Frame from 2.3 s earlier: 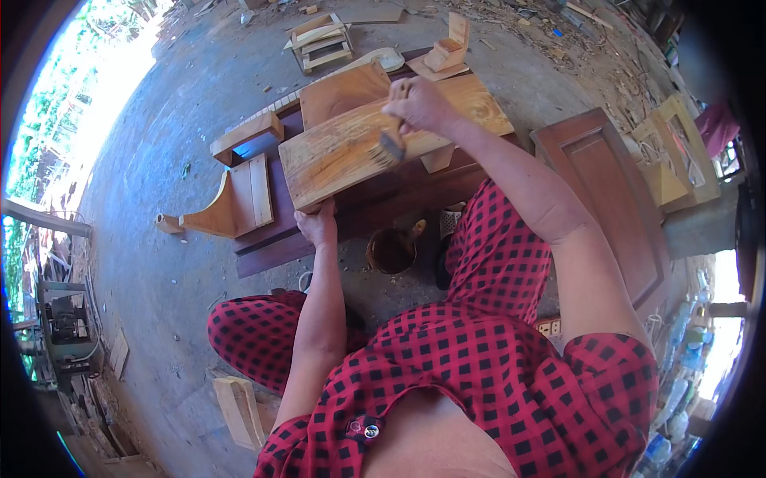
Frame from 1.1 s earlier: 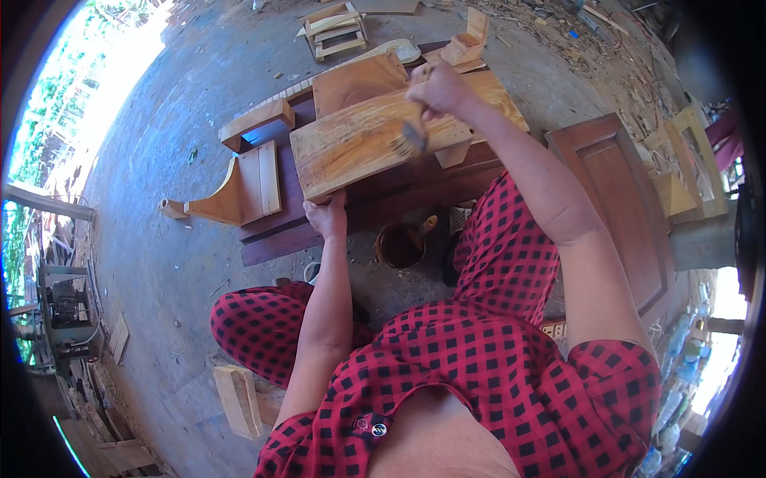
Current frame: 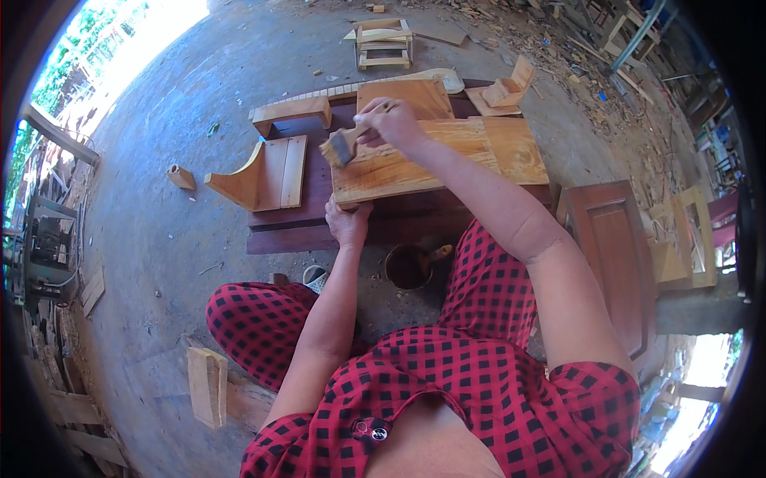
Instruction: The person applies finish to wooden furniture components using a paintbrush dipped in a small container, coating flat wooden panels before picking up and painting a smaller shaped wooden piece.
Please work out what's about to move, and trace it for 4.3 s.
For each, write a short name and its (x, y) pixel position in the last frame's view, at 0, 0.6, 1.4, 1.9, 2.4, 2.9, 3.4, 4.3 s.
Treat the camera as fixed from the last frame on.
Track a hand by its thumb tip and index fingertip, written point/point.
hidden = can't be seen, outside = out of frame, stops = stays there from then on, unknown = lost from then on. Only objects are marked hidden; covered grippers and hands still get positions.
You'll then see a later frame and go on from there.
wooden-handled paintbrush: (348, 141) (485, 114) (350, 125) (379, 173) (527, 147) (510, 154) (417, 254) (414, 260)
right hand: (358, 118)/(360, 119) (484, 90)/(487, 91) (364, 102)/(365, 102) (402, 143)/(401, 145) (542, 126)/(540, 126) (523, 132)/(523, 133) (422, 243)/(422, 240) (406, 258)/(410, 255)

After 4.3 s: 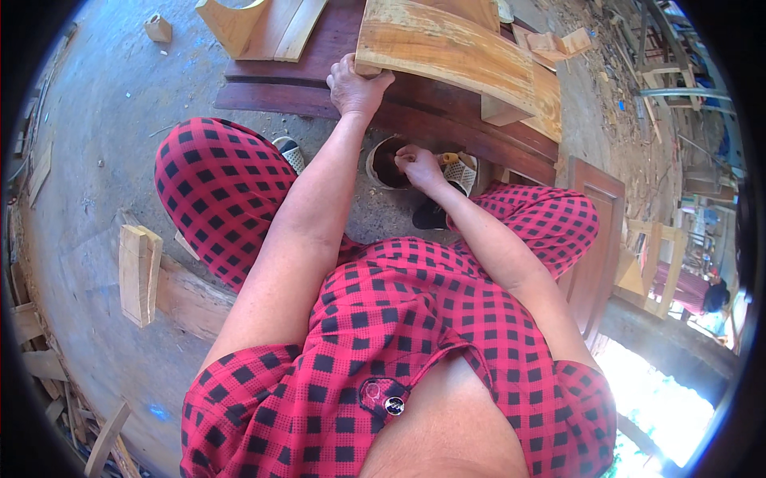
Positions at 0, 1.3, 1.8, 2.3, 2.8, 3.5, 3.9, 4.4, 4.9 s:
wooden-handled paintbrush: (403, 163) (411, 173) (505, 106) (521, 99) (569, 106) (567, 100) (528, 78) (558, 54) (561, 114)
left hand: (391, 75)/(359, 57) (387, 78)/(357, 59) (384, 77)/(355, 60) (379, 79)/(349, 62) stops
right hand: (396, 157)/(400, 156) (410, 167)/(410, 168) (554, 101)/(547, 104) (547, 97)/(547, 101) (598, 100)/(593, 103) (587, 82)/(585, 91) (563, 64)/(557, 70) (585, 55)/(577, 60) (590, 95)/(585, 101)

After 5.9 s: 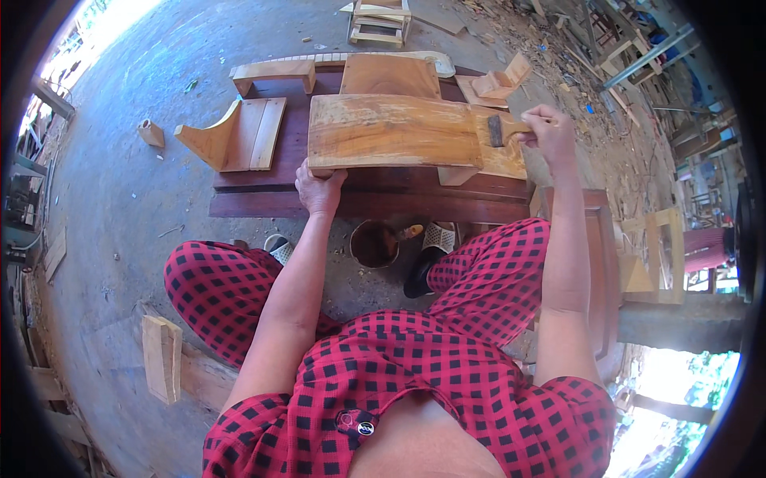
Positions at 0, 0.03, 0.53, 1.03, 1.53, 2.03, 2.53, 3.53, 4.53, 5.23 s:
wooden-handled paintbrush: (505, 129) (502, 131) (376, 145) (462, 147) (347, 144) (403, 143) (453, 139) (376, 142) (351, 82) (396, 95)
right hand: (524, 117)/(520, 124) (523, 115)/(519, 122) (391, 127)/(392, 134) (468, 136)/(468, 132) (352, 135)/(354, 132) (420, 129)/(420, 126) (459, 125)/(460, 122) (396, 122)/(395, 121) (380, 65)/(377, 66) (425, 82)/(420, 80)

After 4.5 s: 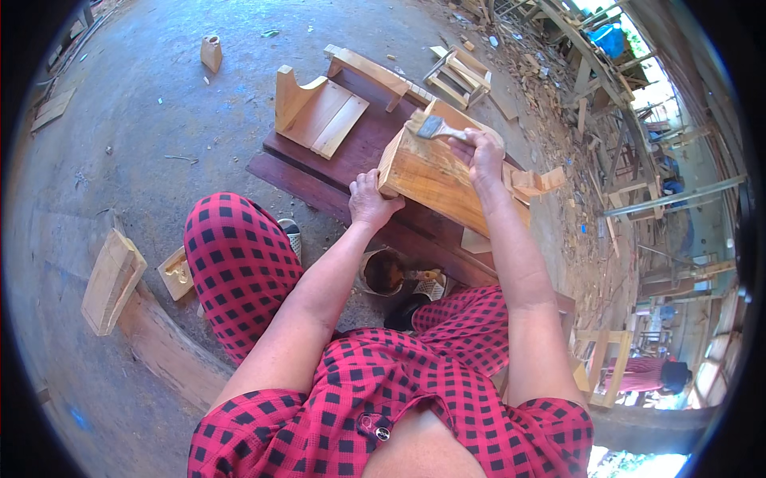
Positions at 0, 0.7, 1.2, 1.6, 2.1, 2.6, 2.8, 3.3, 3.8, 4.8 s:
wooden-handled paintbrush: (440, 129) (468, 160) (515, 178) (475, 156) (528, 206) (499, 228) (485, 220) (532, 243) (471, 189) (472, 195)
right hand: (472, 131)/(468, 129) (495, 163)/(492, 159) (518, 181)/(519, 180) (507, 161)/(504, 157) (549, 204)/(548, 203) (509, 224)/(511, 224) (513, 222)/(511, 221) (550, 239)/(547, 239) (472, 205)/(474, 201) (464, 223)/(465, 214)

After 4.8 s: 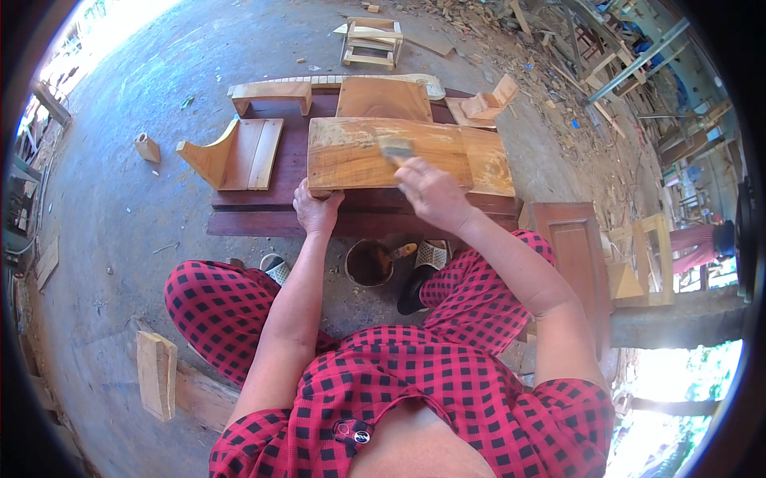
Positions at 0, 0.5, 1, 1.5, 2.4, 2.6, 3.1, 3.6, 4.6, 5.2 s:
wooden-handled paintbrush: (400, 153) (451, 136) (382, 247) (371, 265) (373, 262) (380, 259) (386, 264) (357, 125) (339, 109) (346, 114)
right hand: (406, 184)/(403, 175) (450, 147)/(449, 139) (388, 240)/(389, 240) (366, 267)/(367, 264) (376, 256)/(379, 256) (380, 253)/(383, 252) (386, 255)/(387, 257) (389, 104)/(385, 105) (356, 83)/(353, 86) (347, 103)/(349, 102)

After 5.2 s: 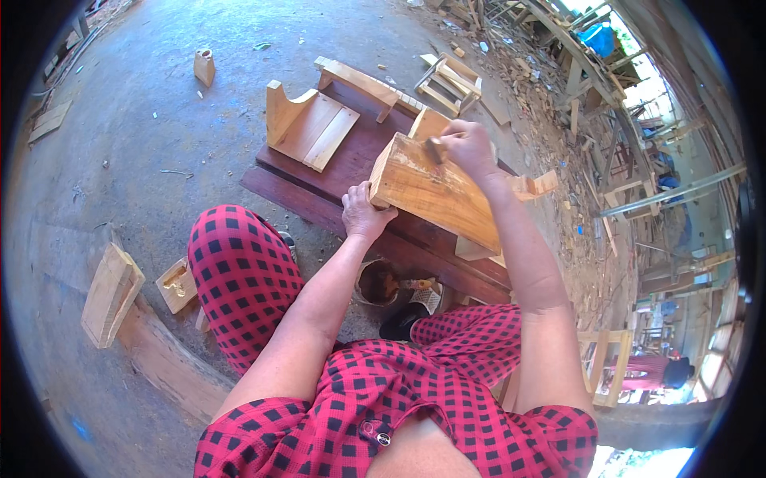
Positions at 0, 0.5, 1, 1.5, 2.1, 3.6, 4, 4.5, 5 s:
wooden-handled paintbrush: (436, 147) (405, 133) (498, 186) (468, 173) (501, 199) (513, 209) (499, 195) (517, 195) (487, 187)
left hand: (393, 213)/(370, 183) (394, 213)/(370, 183) (391, 212)/(369, 183) (390, 212)/(370, 183) (390, 212)/(369, 184) (388, 211)/(370, 184) (374, 204)/(365, 185) unknown
right hand: (443, 138)/(443, 138) (419, 135)/(416, 130) (505, 181)/(502, 178) (471, 167)/(470, 165) (518, 210)/(514, 204) (517, 210)/(519, 208) (514, 205)/(512, 199) (522, 198)/(525, 197) (484, 191)/(487, 190)

